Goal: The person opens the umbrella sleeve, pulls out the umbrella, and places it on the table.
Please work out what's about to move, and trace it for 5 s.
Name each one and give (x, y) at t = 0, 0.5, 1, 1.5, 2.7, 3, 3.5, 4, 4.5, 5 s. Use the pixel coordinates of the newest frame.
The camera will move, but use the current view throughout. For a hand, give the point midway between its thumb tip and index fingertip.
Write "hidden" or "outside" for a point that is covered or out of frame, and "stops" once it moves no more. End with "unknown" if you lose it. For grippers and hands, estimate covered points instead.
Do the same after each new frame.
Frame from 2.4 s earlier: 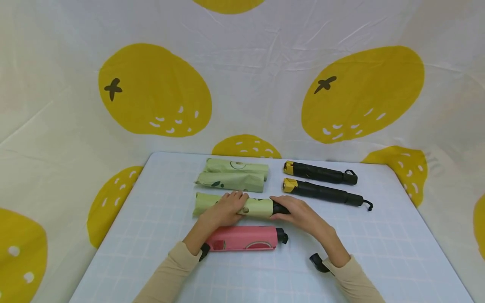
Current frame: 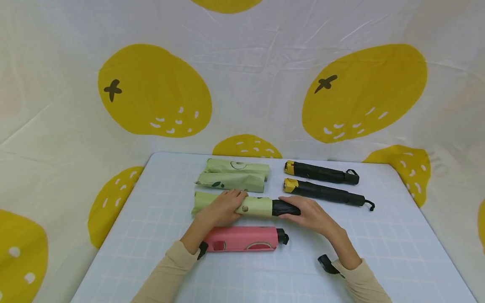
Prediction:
black and pink umbrella: (270, 207) (272, 208) (278, 208) (281, 209) (285, 210) (291, 211) (306, 207) (320, 208) (325, 210) (326, 211)
left hand: (245, 207) (254, 213) (252, 211) (252, 210) (251, 210) (249, 208) (243, 203) (248, 204) (246, 202) (245, 210)
right hand: (280, 211) (279, 211) (280, 211) (270, 210) (275, 212) (281, 212) (297, 209) (311, 209) (316, 211) (313, 214)

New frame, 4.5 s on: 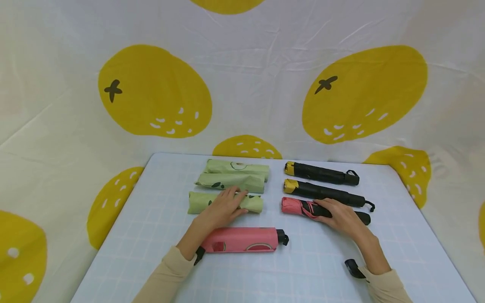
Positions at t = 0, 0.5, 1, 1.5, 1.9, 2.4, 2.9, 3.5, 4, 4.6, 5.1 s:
black umbrella with yellow-orange tip: (244, 240) (244, 240) (244, 240) (244, 240) (244, 240) (243, 240) (244, 240) (250, 236) (255, 234) stops
left hand: (246, 203) (245, 211) (247, 218) (252, 226) (259, 237) (259, 242) (257, 241) (249, 239) (243, 238) stops
right hand: (317, 212) (313, 215) (303, 220) (285, 229) (278, 235) (275, 238) (278, 239) (286, 236) (292, 234) (285, 237) (276, 237)

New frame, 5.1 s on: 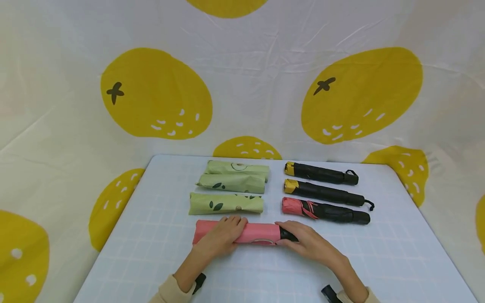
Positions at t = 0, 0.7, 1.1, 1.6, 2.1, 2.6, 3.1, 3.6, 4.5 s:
pink watermelon umbrella sleeve: (237, 233) (233, 232) (231, 232) (232, 233) (229, 232) (230, 233) (228, 232) (229, 233) (222, 234)
black umbrella with yellow-orange tip: (260, 233) (265, 232) (270, 232) (273, 234) (277, 233) (278, 234) (282, 233) (284, 236) (294, 235)
left hand: (241, 237) (253, 238) (249, 236) (250, 238) (247, 237) (248, 239) (245, 238) (247, 238) (240, 233)

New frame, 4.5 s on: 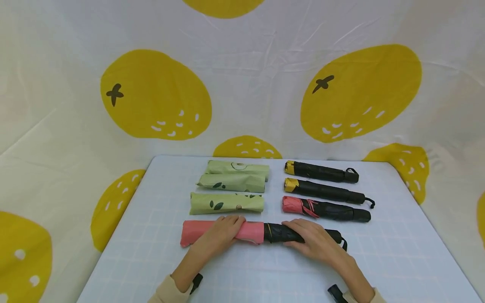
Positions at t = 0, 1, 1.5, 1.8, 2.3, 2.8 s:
black umbrella with yellow-orange tip: (294, 234) (324, 233) (330, 235) stops
left hand: (240, 233) (242, 235) (243, 241) (241, 238) (239, 228) (228, 217)
right hand: (284, 237) (312, 234) (319, 237) (319, 237) (323, 228) (340, 216)

